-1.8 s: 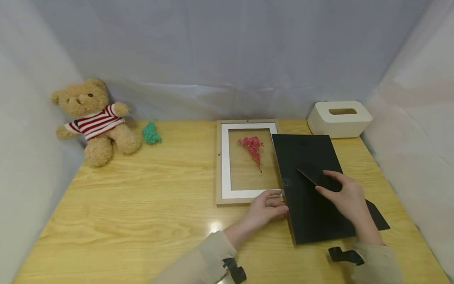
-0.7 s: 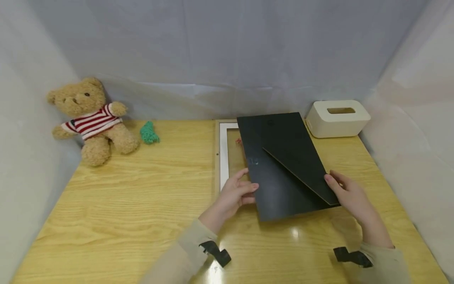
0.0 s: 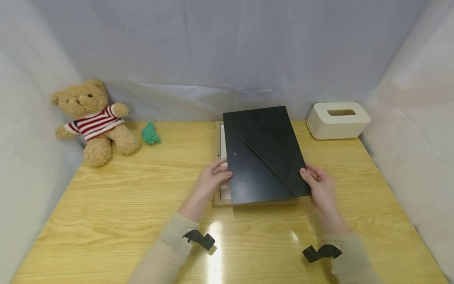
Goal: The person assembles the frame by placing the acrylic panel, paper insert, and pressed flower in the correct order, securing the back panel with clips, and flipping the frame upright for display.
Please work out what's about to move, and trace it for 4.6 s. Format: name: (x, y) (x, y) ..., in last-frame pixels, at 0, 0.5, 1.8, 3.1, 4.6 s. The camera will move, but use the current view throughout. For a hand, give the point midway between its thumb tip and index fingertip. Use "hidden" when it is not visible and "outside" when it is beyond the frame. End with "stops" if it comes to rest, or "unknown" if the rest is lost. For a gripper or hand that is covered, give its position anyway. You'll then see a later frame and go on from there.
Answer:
black back panel with stand: (264, 155) (259, 154) (252, 159) stops
left hand: (223, 165) (208, 167) (212, 172) (214, 173) (217, 173)
right hand: (294, 164) (283, 161) (275, 170) (274, 174) (276, 180)

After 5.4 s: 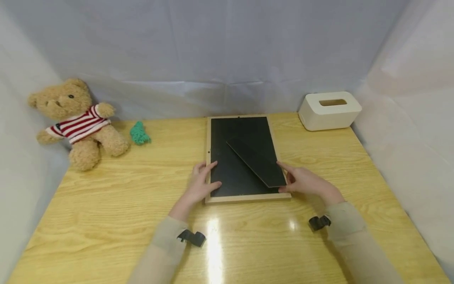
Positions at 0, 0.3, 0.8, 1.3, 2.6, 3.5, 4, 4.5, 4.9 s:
left hand: (213, 170) (215, 169) (215, 169) (214, 169) (208, 155) (209, 155) (209, 155) (205, 164) (205, 166)
right hand: (270, 175) (269, 175) (269, 175) (271, 177) (270, 176) (270, 174) (271, 174) (272, 168) (269, 142)

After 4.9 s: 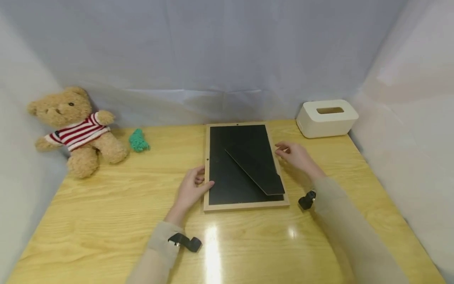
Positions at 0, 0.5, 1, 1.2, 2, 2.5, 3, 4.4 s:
right hand: (268, 148) (261, 137) (261, 138) (260, 138) (259, 138) (258, 138) (259, 141) (270, 184)

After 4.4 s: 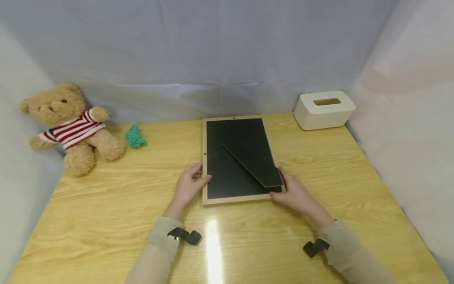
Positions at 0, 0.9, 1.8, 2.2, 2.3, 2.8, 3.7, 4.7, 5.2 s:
black back panel with stand: (240, 157) (240, 157) (240, 157) (240, 157) (240, 157) (240, 157) (240, 158) (238, 141) (238, 136)
wooden picture frame: (240, 159) (240, 159) (240, 159) (240, 159) (240, 159) (240, 159) (240, 160) (238, 141) (238, 132)
left hand: (202, 167) (202, 168) (201, 168) (202, 168) (202, 168) (202, 167) (202, 164) (193, 157) (189, 150)
right hand: (268, 178) (269, 177) (268, 176) (268, 176) (268, 176) (277, 165) (264, 150) (273, 140) (278, 128)

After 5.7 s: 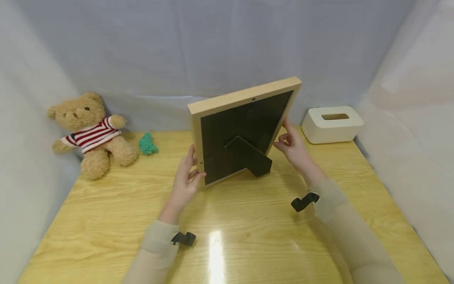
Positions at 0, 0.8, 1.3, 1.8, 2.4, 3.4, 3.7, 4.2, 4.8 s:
black back panel with stand: (243, 140) (235, 139) (258, 150) hidden hidden hidden hidden hidden hidden
wooden picture frame: (242, 134) (232, 131) (252, 132) (262, 134) (262, 130) (235, 141) (231, 143) (228, 151) (229, 139)
left hand: (195, 160) (197, 170) (212, 175) (224, 174) (236, 174) (185, 135) (188, 128) (182, 136) (182, 140)
right hand: (273, 130) (257, 156) (273, 164) (274, 132) (269, 131) (277, 106) (274, 107) (271, 106) (264, 126)

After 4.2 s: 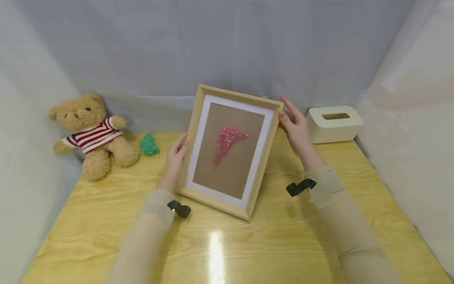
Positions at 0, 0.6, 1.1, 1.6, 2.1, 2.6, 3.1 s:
wooden picture frame: (229, 151) (230, 139) (232, 133) (232, 134) (232, 134) (232, 131) hidden
right hand: (273, 106) (266, 125) (269, 120) (267, 126) stops

